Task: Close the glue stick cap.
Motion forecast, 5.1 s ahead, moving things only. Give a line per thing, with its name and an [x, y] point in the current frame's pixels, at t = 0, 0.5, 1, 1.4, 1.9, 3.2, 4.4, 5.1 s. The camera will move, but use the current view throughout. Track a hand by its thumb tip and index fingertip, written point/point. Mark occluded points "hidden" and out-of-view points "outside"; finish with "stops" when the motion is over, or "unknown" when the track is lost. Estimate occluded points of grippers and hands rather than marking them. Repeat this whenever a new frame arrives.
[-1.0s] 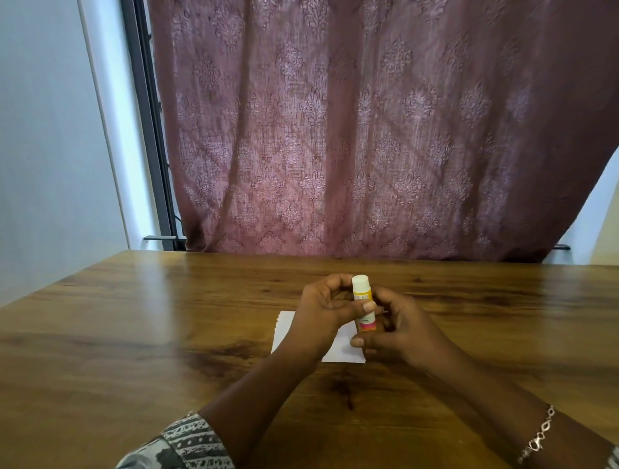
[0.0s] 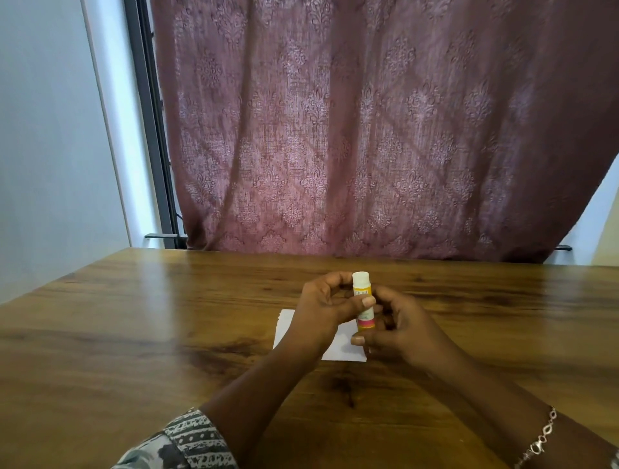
yellow glue stick cap: hidden hidden hidden hidden hidden hidden [406, 279] [391, 294]
left hand: [372, 298]/[373, 279] [372, 299]/[373, 281] [371, 299]/[372, 280] [376, 306]/[374, 283] [375, 304]/[373, 283] [375, 299]/[366, 276] [378, 313]/[375, 290] [385, 318]/[385, 296]
right hand: [346, 339]/[346, 302] [349, 340]/[344, 301] [352, 335]/[346, 303] [351, 341]/[347, 308] [354, 340]/[347, 307] [379, 328]/[355, 291] [400, 291]/[405, 279] [386, 309]/[383, 290]

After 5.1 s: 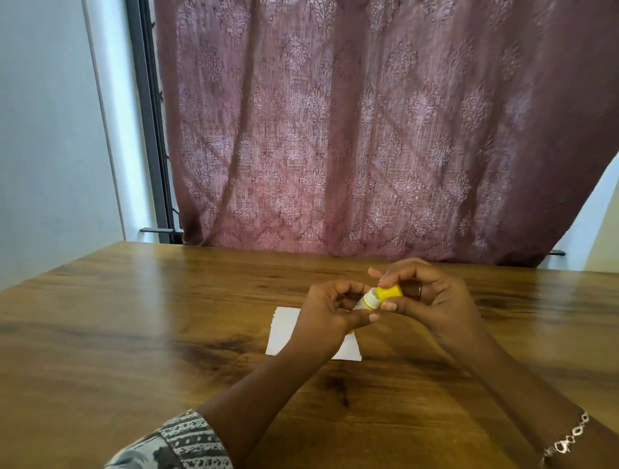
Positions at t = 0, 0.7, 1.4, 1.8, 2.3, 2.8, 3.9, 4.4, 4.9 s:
glue stick tube: [362, 308] [353, 306] [353, 305] [350, 307] [348, 305] [346, 307] [357, 301] [387, 323] [384, 324]
yellow glue stick cap: [389, 293] [385, 296] [380, 296] [379, 300] [376, 301] [373, 301] [377, 282] [391, 295] [388, 296]
left hand: [382, 317]/[382, 294] [374, 308]/[373, 288] [374, 308]/[375, 285] [373, 309]/[369, 289] [371, 309]/[368, 288] [371, 316]/[361, 298] [372, 304]/[363, 296] [364, 325]/[338, 286] [367, 334]/[340, 288]
right hand: [383, 307]/[381, 289] [384, 305]/[370, 288] [375, 296]/[376, 291] [376, 306]/[370, 290] [371, 307]/[364, 287] [369, 305]/[361, 285] [358, 292]/[366, 284] [369, 302]/[386, 296] [375, 306]/[390, 268]

